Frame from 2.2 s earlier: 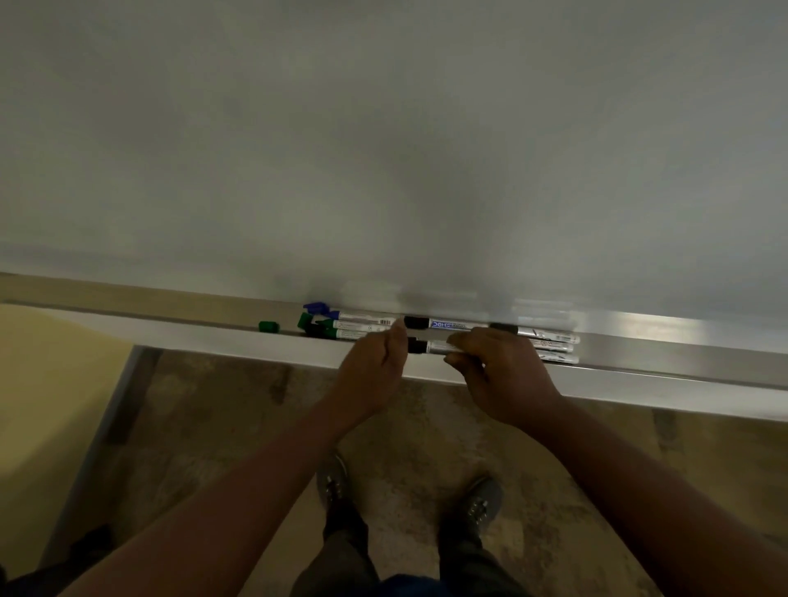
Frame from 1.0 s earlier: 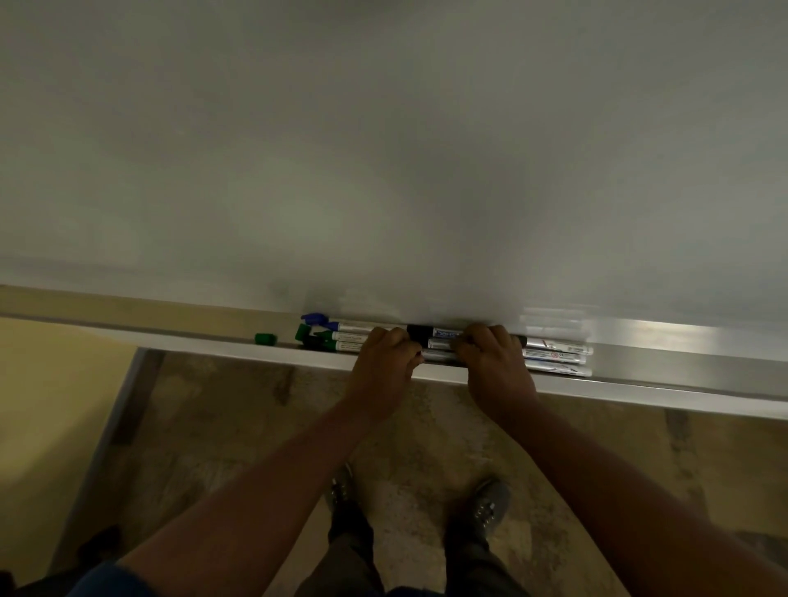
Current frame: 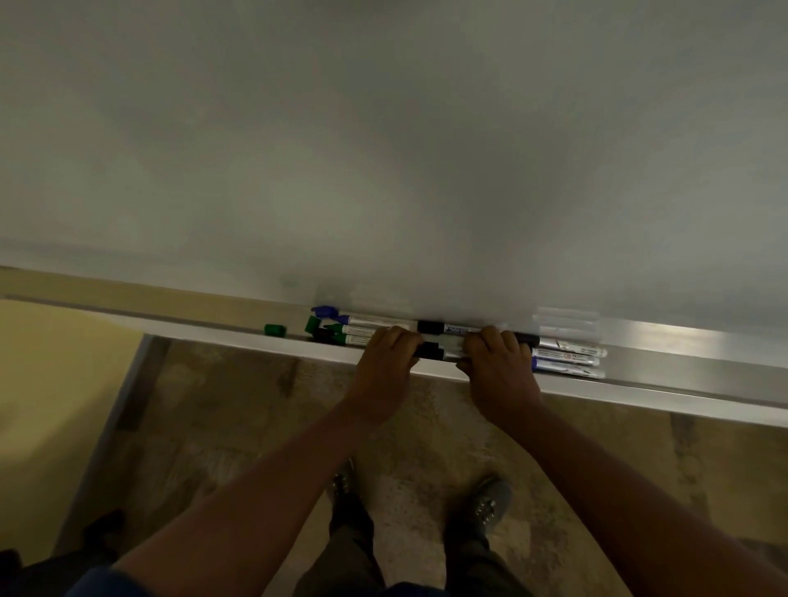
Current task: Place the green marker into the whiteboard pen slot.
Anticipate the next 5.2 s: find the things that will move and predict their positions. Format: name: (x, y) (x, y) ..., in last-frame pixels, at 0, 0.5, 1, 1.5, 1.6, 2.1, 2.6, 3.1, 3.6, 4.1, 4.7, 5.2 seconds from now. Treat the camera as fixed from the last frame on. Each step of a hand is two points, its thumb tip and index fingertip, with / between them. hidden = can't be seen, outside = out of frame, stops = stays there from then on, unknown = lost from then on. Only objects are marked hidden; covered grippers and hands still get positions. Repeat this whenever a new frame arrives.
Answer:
black whiteboard marker: hidden (442, 343) (439, 341) (448, 343) (444, 339) (457, 342) (453, 353) (471, 378) (464, 356) (465, 344) (463, 346) (461, 349)
black marker cap: (321, 335) (331, 329) (343, 322) (355, 315) (371, 309) (404, 317) (414, 335) (439, 358) (428, 347) (429, 339) hidden hidden
left hand: (411, 358)/(418, 340) (316, 345)/(324, 333) (311, 346)/(321, 333) (354, 318)/(364, 307) (364, 308)/(377, 298) (396, 302)/(406, 311) (399, 299)/(396, 350) (432, 323)/(429, 372) (428, 350)/(437, 339) (420, 351)/(430, 331) (382, 350)/(384, 336) (350, 358)/(358, 336)
right hand: (462, 367)/(469, 351) (456, 356)/(460, 345) (454, 352)/(458, 343) (454, 348)/(449, 335) (453, 345)/(445, 323) (459, 341)/(448, 317) (456, 346)/(452, 325) (469, 372)/(466, 358) (474, 361)/(464, 340) (485, 359)/(478, 342) (446, 362)/(436, 344) (389, 364)/(393, 345)

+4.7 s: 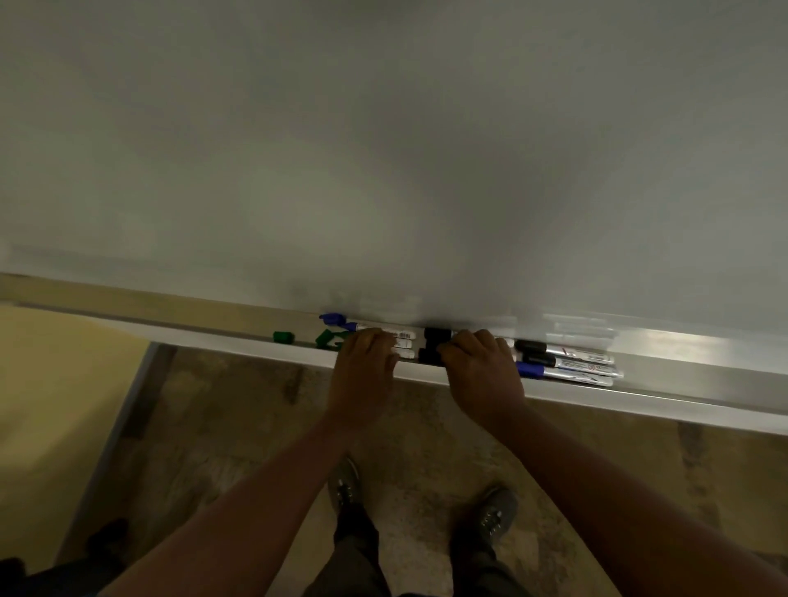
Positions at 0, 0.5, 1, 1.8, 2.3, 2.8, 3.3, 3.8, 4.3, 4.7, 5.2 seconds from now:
green whiteboard marker: (396, 343) (379, 349) (365, 353) (380, 348) (373, 348) (398, 348) (381, 348) (388, 356) (398, 332) (371, 328) (371, 328)
green marker cap: (324, 337) (324, 337) (325, 335) (328, 332) (340, 332) (351, 330) (355, 334) (367, 347) (366, 323) (339, 328) (339, 328)
blue marker cap: (332, 319) (332, 319) (332, 319) (332, 319) (332, 319) (332, 319) (332, 319) (332, 319) (328, 324) (325, 328) (321, 334)
left hand: (390, 356)/(391, 342) (358, 364)/(366, 343) (321, 345)/(326, 341) (321, 338)/(327, 324) (351, 340)/(364, 324) (343, 333)/(353, 318) (339, 306)/(355, 344) (354, 316)/(357, 361) (331, 337)/(340, 326) (328, 354)/(334, 332) (317, 356)/(324, 332)
right hand: (453, 369)/(443, 351) (396, 370)/(400, 352) (404, 367)/(412, 356) (424, 358)/(423, 346) (420, 355)/(418, 345) (445, 360)/(437, 342) (406, 351)/(402, 346) (411, 358)/(406, 361) (423, 352)/(413, 335) (407, 362)/(398, 337) (383, 366)/(379, 349)

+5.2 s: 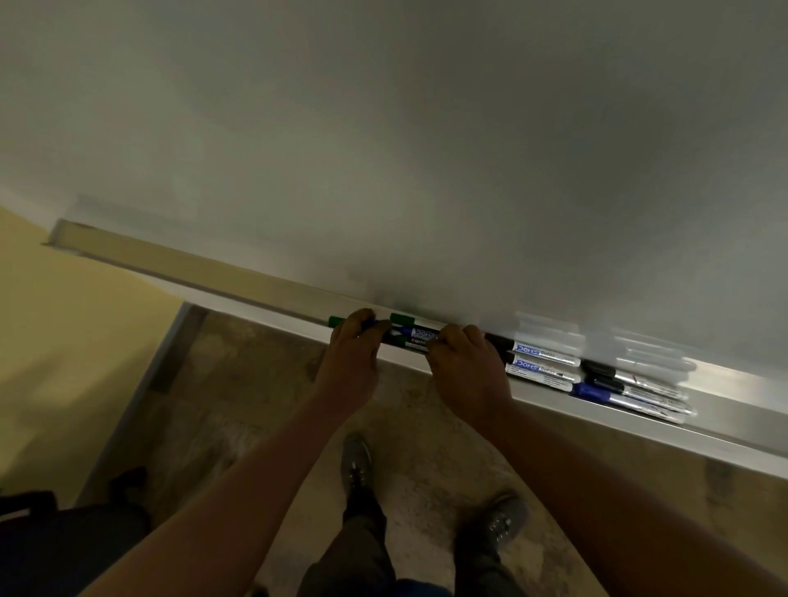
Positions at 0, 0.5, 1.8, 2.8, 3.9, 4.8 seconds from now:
green whiteboard marker: (416, 347) (423, 347) (461, 331) (451, 337) (434, 322) hidden
green marker cap: (335, 321) hidden (410, 311) (422, 329) (402, 319) hidden
left hand: (371, 347)/(381, 325) (332, 343)/(345, 323) (403, 320)/(413, 300) (407, 296)/(419, 346) (378, 327)/(379, 314) (376, 318)/(379, 306)
right hand: (438, 367)/(436, 350) (429, 360)/(437, 341) (468, 342)/(470, 334) (457, 348)/(455, 329) (464, 359)/(451, 342) (432, 354)/(437, 343)

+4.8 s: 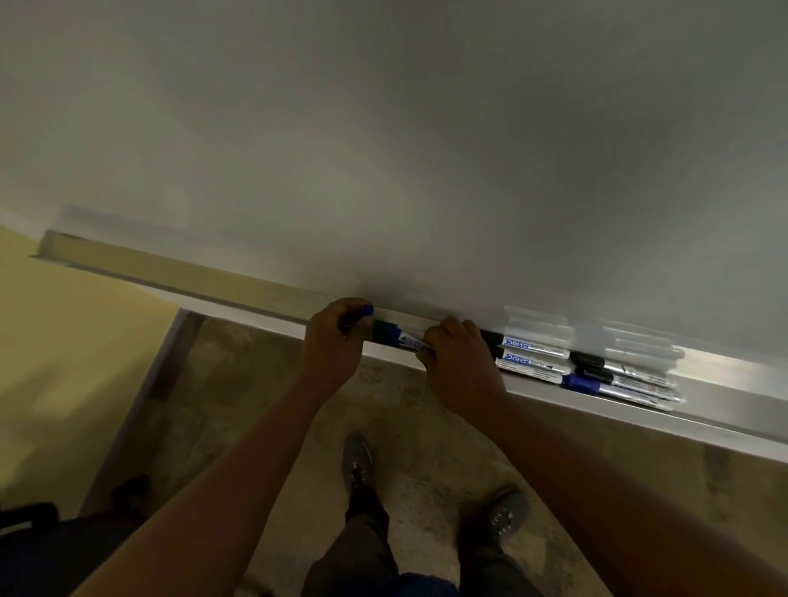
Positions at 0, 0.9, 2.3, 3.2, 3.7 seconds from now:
black whiteboard marker: (521, 369) (521, 369) (521, 369) (540, 377) (542, 380)
black whiteboard marker: (526, 361) (526, 361) (526, 361) (542, 365) (535, 365)
green whiteboard marker: (424, 341) (424, 341) (424, 341) (428, 348) (444, 352)
blue whiteboard marker: (419, 345) (446, 328) (420, 326) (432, 327) (438, 329)
black whiteboard marker: (630, 383) (630, 383) (630, 383) (627, 383) (610, 380)
black marker cap: (496, 352) hidden hidden (488, 349) (480, 349)
blue marker cap: (358, 314) (411, 316) (379, 307) (389, 319) (402, 319)
left hand: (364, 317)/(367, 305) (396, 297)/(409, 322) (392, 312)/(375, 301) (405, 316)/(389, 312) (435, 327)/(400, 316)
right hand: (421, 351)/(426, 340) (453, 327)/(448, 321) (471, 344)/(458, 324) (645, 379)/(668, 373) (623, 373)/(641, 372)

